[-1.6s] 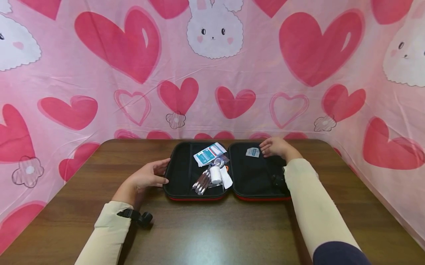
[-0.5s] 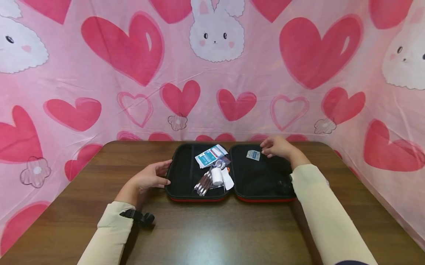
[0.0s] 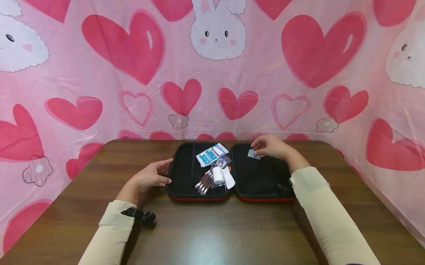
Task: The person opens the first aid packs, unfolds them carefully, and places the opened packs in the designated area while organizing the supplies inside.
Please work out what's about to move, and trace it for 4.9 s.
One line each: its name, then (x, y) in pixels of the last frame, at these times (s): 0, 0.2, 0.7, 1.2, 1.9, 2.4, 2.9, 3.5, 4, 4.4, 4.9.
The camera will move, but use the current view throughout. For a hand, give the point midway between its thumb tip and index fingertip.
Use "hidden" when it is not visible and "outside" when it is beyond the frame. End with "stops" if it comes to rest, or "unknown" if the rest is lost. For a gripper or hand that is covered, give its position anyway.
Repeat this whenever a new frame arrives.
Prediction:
white wrapped adhesive bandage: (228, 177) (228, 177) (228, 177) (228, 177) (227, 177) (232, 161) (237, 163) (252, 154) (262, 152) (274, 152) (279, 154)
right hand: (254, 151) (250, 154) (239, 167) (232, 182) (233, 184) (236, 160) (244, 153) (259, 143) (272, 145) (285, 146) (291, 149)

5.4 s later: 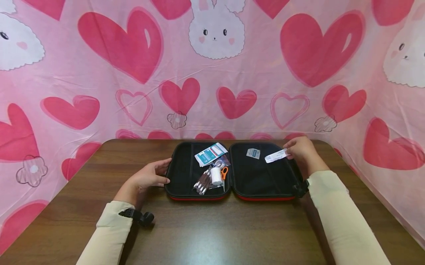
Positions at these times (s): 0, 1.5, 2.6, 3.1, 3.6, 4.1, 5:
white wrapped adhesive bandage: (276, 156) (260, 160) (256, 162) (253, 162) stops
right hand: (287, 151) (271, 158) (268, 162) (265, 161) (266, 160) (267, 154) (248, 154)

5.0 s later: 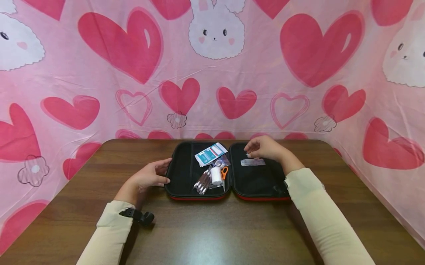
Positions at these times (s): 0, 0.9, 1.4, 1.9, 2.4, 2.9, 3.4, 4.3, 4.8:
wrapped white gauze roll: (216, 175) (216, 175) (216, 175) (216, 179) (226, 172) (233, 174) (232, 174) (244, 165) (253, 165)
right hand: (248, 154) (223, 160) (216, 167) (218, 172) (229, 164) (239, 170) (239, 170) (252, 161) (263, 162)

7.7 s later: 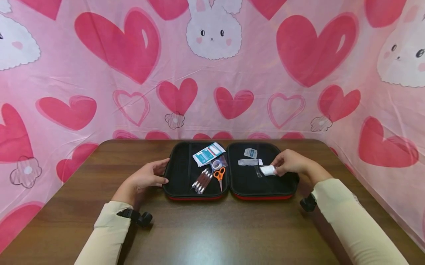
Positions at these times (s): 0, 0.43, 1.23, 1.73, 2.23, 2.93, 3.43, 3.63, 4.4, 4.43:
wrapped white gauze roll: (268, 171) (266, 171) (266, 171) (256, 172) (255, 171) (252, 173) stops
right hand: (274, 172) (273, 172) (273, 172) (267, 174) (268, 172) (267, 170) (265, 166) (261, 163) (244, 156) (243, 156)

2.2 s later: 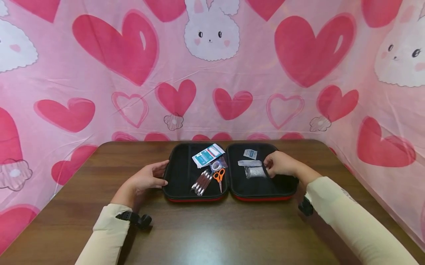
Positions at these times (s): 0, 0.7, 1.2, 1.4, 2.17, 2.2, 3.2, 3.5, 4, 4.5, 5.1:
tape roll in clear wrapper: (216, 165) (216, 165) (216, 165) (216, 165) (216, 165) (216, 165) (216, 165) (216, 165) (217, 166) (219, 163) (227, 157)
right hand: (267, 173) (266, 170) (265, 166) (261, 164) (243, 156) (243, 157) (223, 159) (220, 163) (219, 166) (222, 164) (231, 157)

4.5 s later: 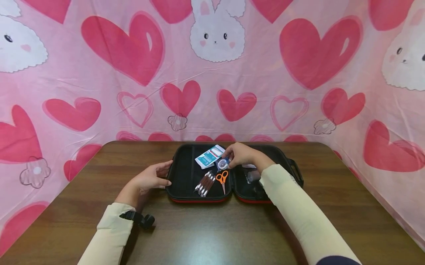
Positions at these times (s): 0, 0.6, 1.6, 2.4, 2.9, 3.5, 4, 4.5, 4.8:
tape roll in clear wrapper: (222, 163) (230, 158) (249, 159) (267, 166) (275, 169) (287, 178) (283, 185) (272, 190) (267, 189)
right hand: (226, 165) (234, 158) (255, 158) (274, 164) (284, 167) (294, 176) (288, 186) (280, 190) (277, 189)

